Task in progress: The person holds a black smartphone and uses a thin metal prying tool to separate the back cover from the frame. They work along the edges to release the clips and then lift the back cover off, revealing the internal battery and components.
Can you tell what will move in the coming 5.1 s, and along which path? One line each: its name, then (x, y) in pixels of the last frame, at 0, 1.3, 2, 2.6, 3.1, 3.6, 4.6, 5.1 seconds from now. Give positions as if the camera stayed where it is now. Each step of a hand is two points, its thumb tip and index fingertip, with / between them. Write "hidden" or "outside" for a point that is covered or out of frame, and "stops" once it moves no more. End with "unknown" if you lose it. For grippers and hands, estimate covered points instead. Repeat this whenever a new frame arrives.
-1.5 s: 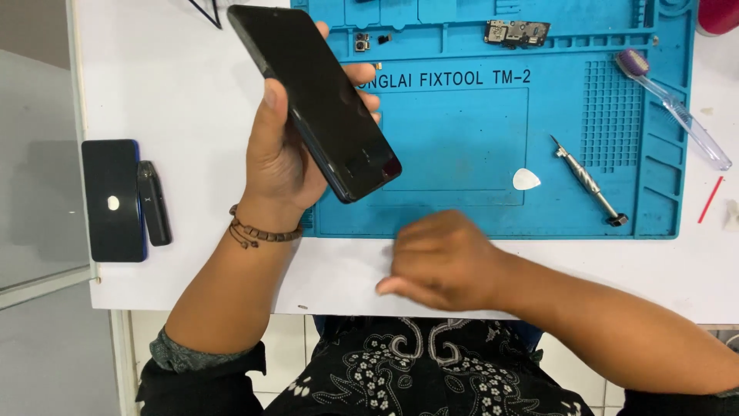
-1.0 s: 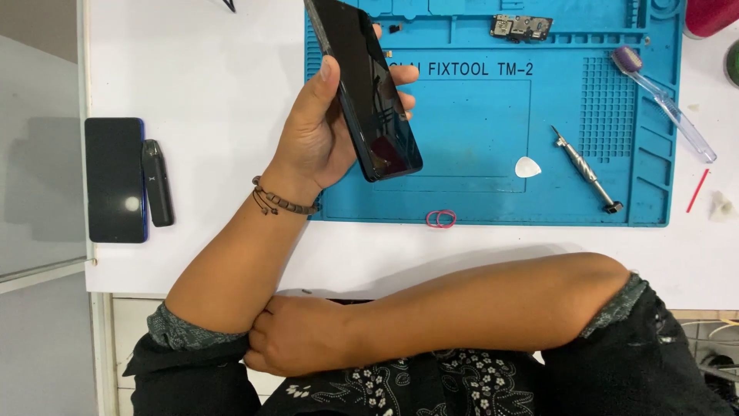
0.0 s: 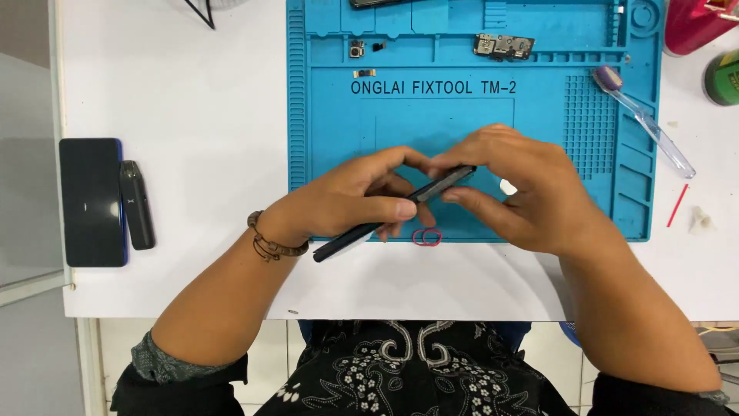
black smartphone: (395, 213) (360, 137) (363, 143) (365, 142) (361, 140) (365, 144) stops
left hand: (414, 209)/(440, 176) (397, 152)/(306, 60) (401, 159)/(317, 63) (403, 159)/(318, 64) (394, 151)/(316, 60) (402, 160)/(317, 60) (393, 154)/(314, 58) (381, 149)/(305, 57)
right hand: (442, 198)/(433, 168) (417, 194)/(385, 163) (414, 195)/(396, 210) (413, 193)/(381, 179) (416, 197)/(385, 194) (416, 199)/(391, 201) (416, 200)/(379, 184) (447, 203)/(386, 153)

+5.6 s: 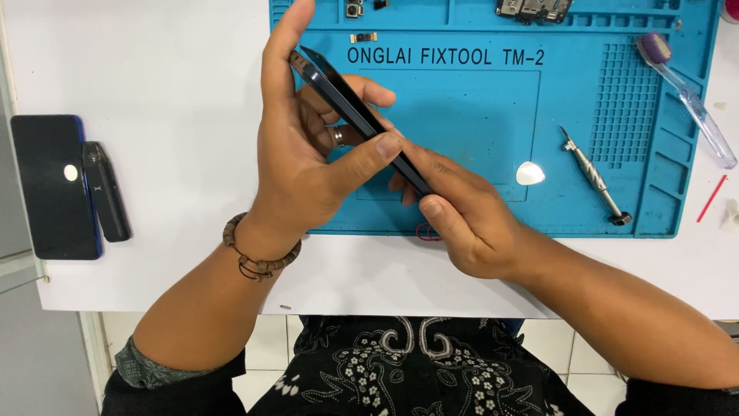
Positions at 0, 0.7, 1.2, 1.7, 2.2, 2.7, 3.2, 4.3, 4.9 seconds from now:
black smartphone: (369, 129) (364, 128) (368, 127) (360, 125) (364, 129) (358, 129) (352, 128) (336, 110) (345, 114)
glossy dark phone back cover: hidden hidden hidden (364, 118) (370, 121) (364, 121) (359, 122) (344, 107) (350, 106)
left hand: (396, 136)/(305, 11) (381, 126)/(296, 14) (380, 121)/(307, 6) (373, 119)/(297, 12) (372, 117)/(308, 7) (364, 116)/(305, 4) (352, 109)/(305, 4) (311, 75)/(304, 7) (317, 84)/(299, 19)
right hand: (427, 201)/(398, 138) (434, 191)/(394, 138) (432, 202)/(399, 142) (433, 194)/(401, 138) (434, 204)/(402, 144) (437, 217)/(401, 148) (439, 224)/(402, 151) (435, 195)/(408, 151) (436, 191)/(462, 176)

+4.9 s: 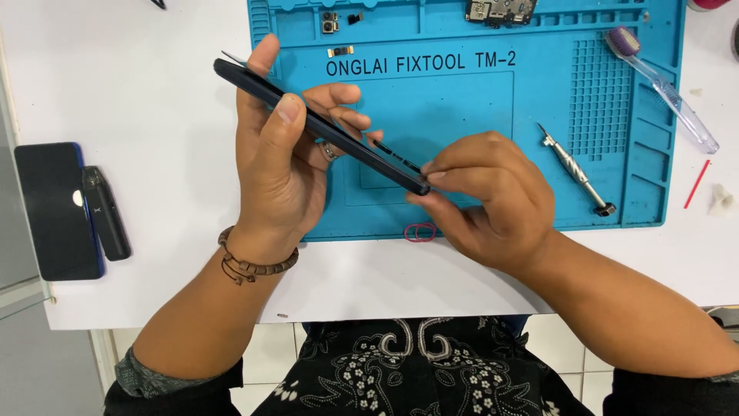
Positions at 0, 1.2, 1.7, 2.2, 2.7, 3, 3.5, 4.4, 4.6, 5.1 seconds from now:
black smartphone: (323, 127) (329, 114) (369, 140) (353, 141) (353, 139) (350, 138) (349, 139) (348, 135) (343, 137) (352, 139)
glossy dark phone back cover: (328, 119) (331, 107) (373, 133) (358, 135) (357, 135) (354, 134) (353, 135) (352, 132) (346, 135) (355, 136)
left hand: (294, 101)/(278, 40) (263, 75)/(298, 69) (319, 117)/(345, 88) (332, 124)/(307, 58) (330, 122)/(313, 58) (318, 121)/(307, 56) (324, 123)/(310, 56) (310, 118)/(316, 57) (301, 118)/(313, 59) (317, 122)/(318, 60)
right hand: (415, 196)/(438, 180) (386, 257)/(435, 202) (427, 179)/(428, 149) (419, 207)/(409, 135) (430, 204)/(412, 142) (445, 222)/(411, 141) (426, 198)/(411, 144) (432, 199)/(418, 131) (453, 211)/(414, 130) (430, 203)/(420, 139)

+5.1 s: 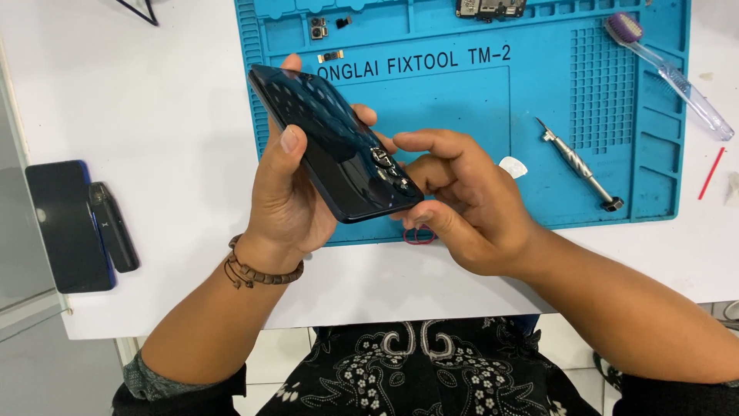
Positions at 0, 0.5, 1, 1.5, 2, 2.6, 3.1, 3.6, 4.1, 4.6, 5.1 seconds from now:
black smartphone: (334, 146) (333, 145) (332, 140) (335, 144) (334, 147) (325, 162) (329, 167) (328, 170) (325, 169) (285, 163) (269, 151)
glossy dark phone back cover: (337, 142) (337, 141) (335, 135) (338, 140) (336, 143) (325, 162) (329, 167) (328, 170) (325, 169) (282, 163) (268, 151)
thin translucent strip: hidden hidden hidden hidden hidden (397, 220) (396, 233) (398, 225) (397, 215) (446, 164) (420, 214)
left hand: (296, 131)/(299, 66) (286, 125)/(302, 65) (286, 117)/(303, 69) (292, 122)/(301, 67) (291, 128)/(304, 65) (303, 151)/(323, 65) (316, 156)/(370, 110) (314, 162)/(370, 119) (310, 163)/(336, 56) (264, 152)/(305, 49) (240, 125)/(279, 28)
right hand: (415, 208)/(403, 142) (423, 209)/(397, 144) (423, 196)/(413, 159) (425, 196)/(420, 168) (423, 198)/(423, 178) (410, 218)/(399, 204) (407, 223)/(400, 221) (418, 210)/(408, 206) (426, 199)/(422, 188) (478, 146)/(450, 145) (420, 192)/(408, 160)

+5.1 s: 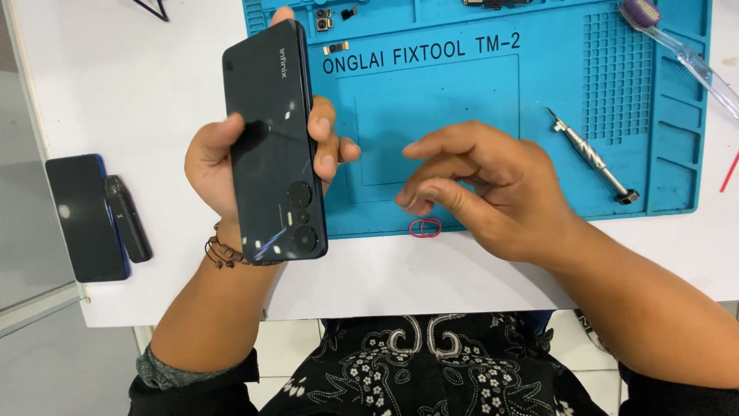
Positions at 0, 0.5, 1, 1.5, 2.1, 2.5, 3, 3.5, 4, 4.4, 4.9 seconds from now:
black smartphone: (274, 143) (263, 121) (282, 127) (275, 134) (302, 149) (346, 137) (397, 132) (397, 132) (406, 129) (401, 156) (401, 160)
glossy dark phone back cover: (273, 143) (263, 121) (288, 126) (304, 129) (343, 139) (356, 132) (399, 129) (400, 129) (408, 129) (403, 160) (407, 171)
thin translucent strip: (424, 206) (401, 253) hidden hidden hidden hidden hidden hidden hidden hidden hidden
left hand: (244, 116)/(283, 21) (175, 79)/(293, 76) (226, 90)/(317, 82) (270, 112)/(286, 61) (328, 182)/(250, 63) (266, 232)/(269, 43) (254, 139)/(319, 82) (289, 145)/(380, 83) (342, 185)/(376, 82) (354, 170)/(385, 91) (350, 150)/(394, 101)
right hand: (423, 184)/(412, 152) (392, 231)/(450, 243) (284, 356)/(303, 368) (243, 376)/(261, 386) (365, 227)/(373, 116) (405, 199)/(413, 95) (444, 172)/(478, 75) (481, 151)/(545, 86) (465, 131)/(487, 89) (447, 144)/(455, 127) (439, 153)/(458, 141)

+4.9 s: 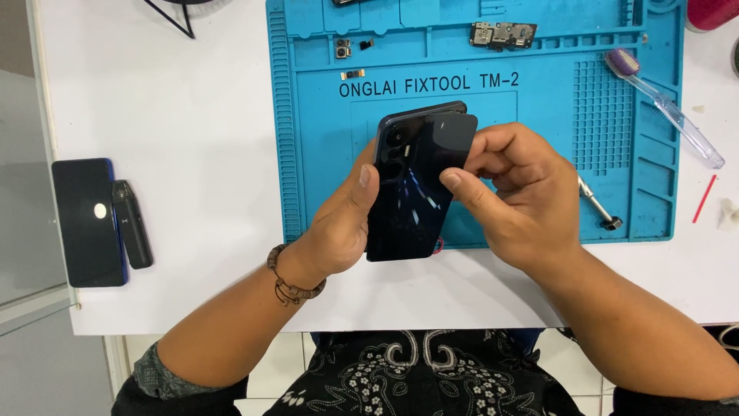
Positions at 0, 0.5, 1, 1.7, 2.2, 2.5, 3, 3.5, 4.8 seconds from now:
black smartphone: (413, 177) (416, 180) (414, 181) (417, 183) (417, 182) (417, 182) (416, 181) (395, 170) (375, 158)
glossy dark phone back cover: (418, 187) (425, 200) (423, 201) (423, 200) (422, 199) (422, 199) (425, 202) (459, 218) (554, 97)
left hand: (370, 166)/(407, 123) (375, 169)/(428, 133) (371, 170)/(414, 108) (378, 173)/(426, 125) (379, 175)/(427, 122) (379, 175)/(427, 126) (376, 176)/(425, 124) (347, 148)/(424, 138) (396, 177)/(385, 121)
right hand: (448, 172)/(466, 162) (453, 170)/(456, 154) (456, 173)/(471, 159) (457, 175)/(477, 163) (458, 177)/(478, 161) (462, 178)/(475, 167) (462, 188)/(478, 170) (493, 204)/(497, 178) (590, 64)/(587, 36)

